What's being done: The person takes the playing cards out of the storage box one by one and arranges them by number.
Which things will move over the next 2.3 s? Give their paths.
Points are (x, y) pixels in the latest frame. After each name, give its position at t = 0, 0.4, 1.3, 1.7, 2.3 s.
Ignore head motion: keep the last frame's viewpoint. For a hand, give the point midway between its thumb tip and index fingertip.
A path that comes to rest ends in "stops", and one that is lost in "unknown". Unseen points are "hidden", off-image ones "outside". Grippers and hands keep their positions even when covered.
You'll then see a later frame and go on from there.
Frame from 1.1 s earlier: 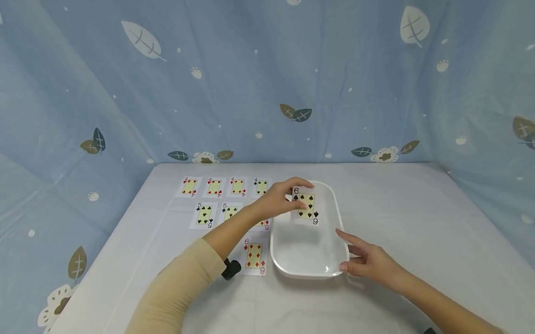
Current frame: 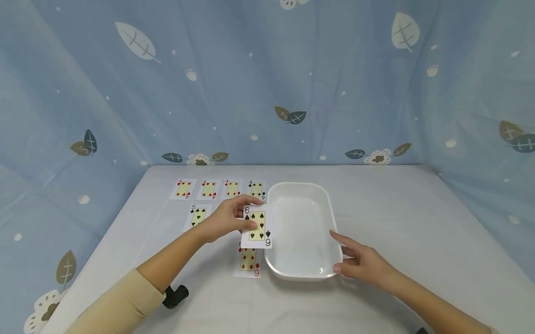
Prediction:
six of spades playing card: (257, 226) (225, 238) (214, 254) stops
left hand: (258, 218) (226, 229) (216, 247) (216, 250) (215, 252)

